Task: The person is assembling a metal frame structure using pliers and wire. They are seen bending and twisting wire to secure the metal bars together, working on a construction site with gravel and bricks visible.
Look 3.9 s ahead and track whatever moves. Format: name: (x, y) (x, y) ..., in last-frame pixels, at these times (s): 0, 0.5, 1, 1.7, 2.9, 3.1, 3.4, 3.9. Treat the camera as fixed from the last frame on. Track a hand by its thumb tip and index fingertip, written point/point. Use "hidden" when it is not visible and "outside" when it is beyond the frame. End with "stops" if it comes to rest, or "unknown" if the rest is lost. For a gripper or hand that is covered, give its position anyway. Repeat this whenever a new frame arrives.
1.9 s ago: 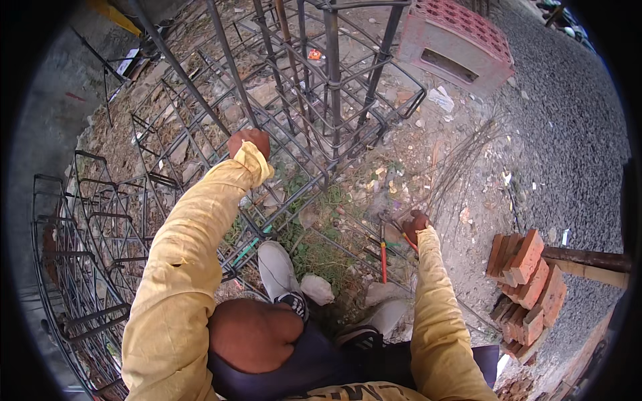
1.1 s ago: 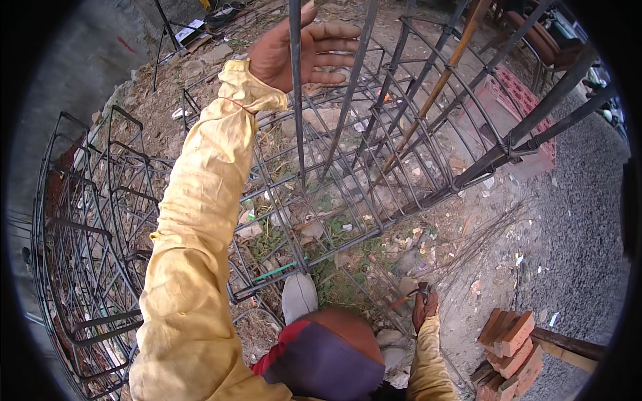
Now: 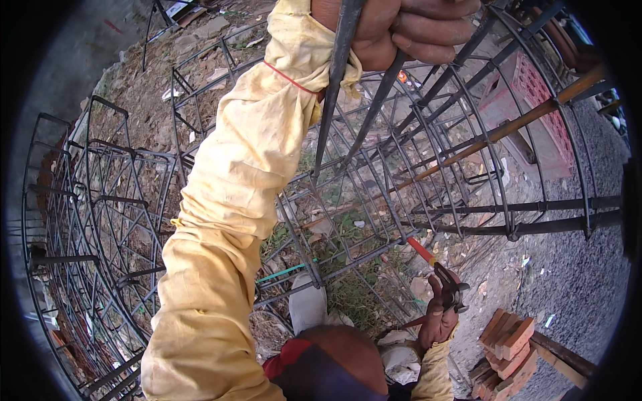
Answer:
red-handled pliers: (441, 279) (394, 298) (375, 238) (369, 221) (364, 221) (365, 225) (378, 218) (370, 217)
right hand: (435, 301)/(444, 273) (380, 287)/(379, 284) (367, 252)/(362, 238) (363, 230)/(359, 215) (354, 231)/(361, 213) (352, 222)/(363, 213) (360, 222)/(370, 222) (348, 225)/(367, 222)

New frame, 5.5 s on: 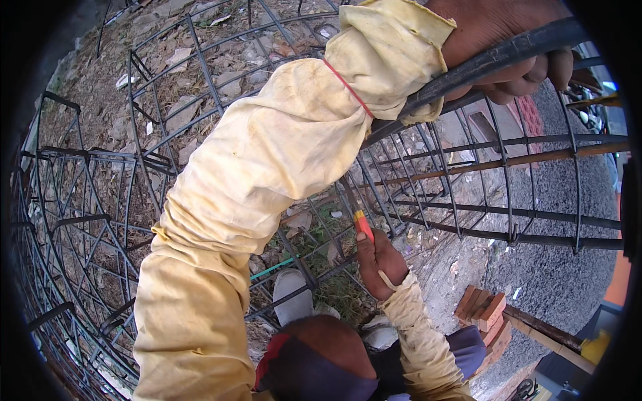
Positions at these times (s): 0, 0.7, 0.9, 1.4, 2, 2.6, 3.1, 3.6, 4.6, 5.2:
red-handled pliers: (359, 217) (348, 221) (356, 222) (371, 213) (358, 218) (353, 222) (345, 225) (352, 222) (355, 220) (341, 221)
right hand: (359, 234)/(363, 239) (360, 223)/(342, 240) (363, 235)/(349, 246) (380, 217)/(372, 246) (348, 236)/(358, 231) (347, 246)/(364, 233) (363, 230)/(332, 243) (362, 242)/(345, 248) (382, 229)/(344, 236) (360, 230)/(334, 237)

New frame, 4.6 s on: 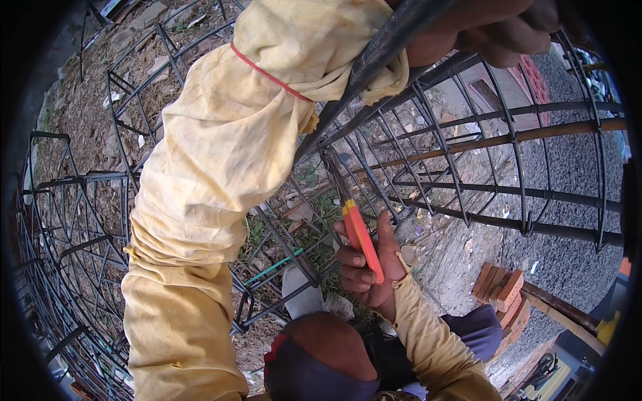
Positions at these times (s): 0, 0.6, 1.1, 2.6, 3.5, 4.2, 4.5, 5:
red-handled pliers: (350, 211) (337, 213) (354, 235) (444, 282) (453, 259) (453, 259) (450, 257) (453, 261)
right hand: (381, 216)/(339, 229) (355, 222)/(328, 231) (380, 217)/(360, 239) (433, 266)/(444, 264) (445, 257)/(450, 254) (445, 259)/(448, 261) (443, 256)/(444, 253) (447, 271)/(453, 272)

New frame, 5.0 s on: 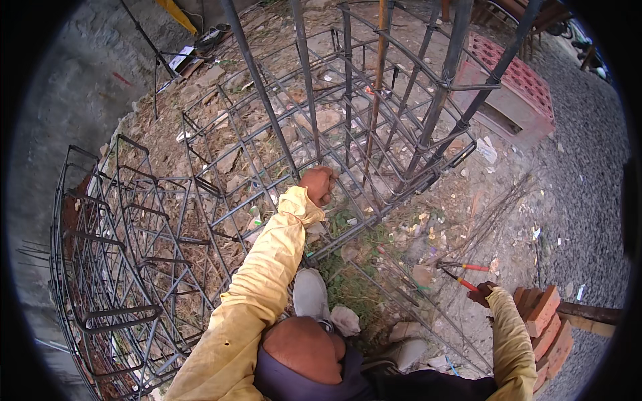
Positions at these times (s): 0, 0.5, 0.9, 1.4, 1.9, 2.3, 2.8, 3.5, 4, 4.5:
red-handled pliers: (461, 274) (457, 272) (437, 305) stops
piece of thin tie wire: hidden hidden hidden (401, 258) (371, 263) (363, 267) (352, 276) (330, 213) (329, 208) (316, 215)
long rebar with bent end: hidden hidden hidden hidden hidden (226, 282) (226, 282) (294, 325) (293, 324) outside
left hand: (334, 174)/(337, 175) (309, 164)/(312, 168) (333, 185)/(341, 192) (392, 230)/(404, 232) (344, 209)/(363, 224) (355, 232)/(363, 239) (293, 302)/(303, 304) (308, 331)/(308, 339) (300, 331)/(301, 334) (251, 400)/outside
right hand: (468, 295)/(477, 298) (466, 293)/(475, 296) (463, 306)/(471, 308) (398, 268)/(391, 285) (375, 266)/(378, 280) (372, 272)/(369, 274) (356, 278)/(355, 277) (335, 214)/(338, 212) (337, 212)/(338, 212) (327, 219)/(328, 216)

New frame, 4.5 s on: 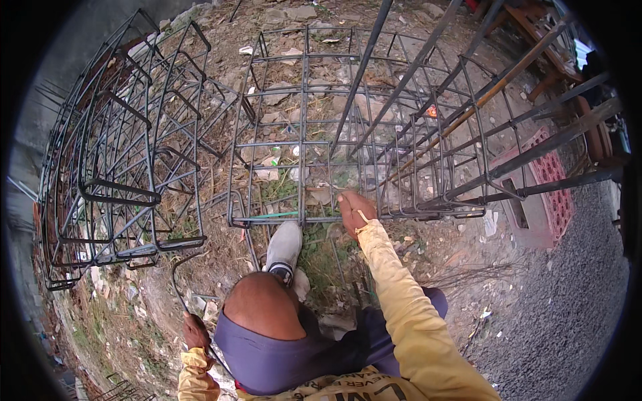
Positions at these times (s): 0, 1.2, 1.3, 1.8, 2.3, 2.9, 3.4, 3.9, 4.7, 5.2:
piece of thin tie wire: (335, 189) (420, 192) (455, 206) (437, 189) (316, 305) (406, 335) (422, 281) (362, 288) (456, 334) (484, 331)
long rebar with bent end: (188, 313) (158, 43) (152, 23) (321, 82) (381, 207) (442, 288) (438, 213) (411, 138) (388, 128) (400, 147)
left hand: (189, 310)/(201, 325) (351, 144)/(299, 118) (364, 148)/(337, 123) (372, 210)/(371, 205) (302, 288)/(319, 287) unknown
right hand: (342, 198)/(344, 196) (420, 206)/(404, 197) (455, 220)/(436, 207) (427, 266)/(361, 175) (559, 119)/(451, 96) unknown

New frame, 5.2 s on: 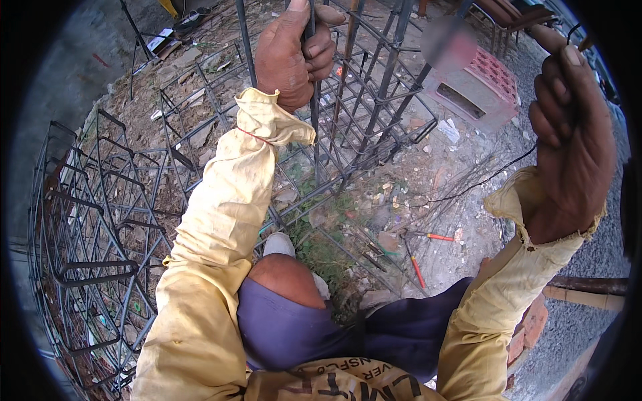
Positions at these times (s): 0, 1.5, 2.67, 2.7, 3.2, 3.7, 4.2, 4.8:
piece of thin tie wire: (502, 170) (459, 141) (477, 146) (476, 145) (469, 139) (482, 152) (397, 145) (349, 206)
long rebar with bent end: (314, 90) (326, 94) (294, 88) (294, 89) (313, 89) (321, 89) (302, 88) (296, 77)
left hand: outside/(332, 19) (314, 108)/(334, 139) (293, 110)/(316, 136) (293, 110)/(316, 136) (306, 118)/(326, 143) (315, 117)/(332, 139) (308, 119)/(322, 141) (310, 123)/(324, 140)
right hand: (569, 60)/(536, 30) (464, 46)/(443, 35) (480, 56)/(455, 42) (478, 56)/(453, 42) (468, 63)/(446, 50) (470, 72)/(447, 57) (413, 155)/(400, 153) (359, 207)/(356, 202)

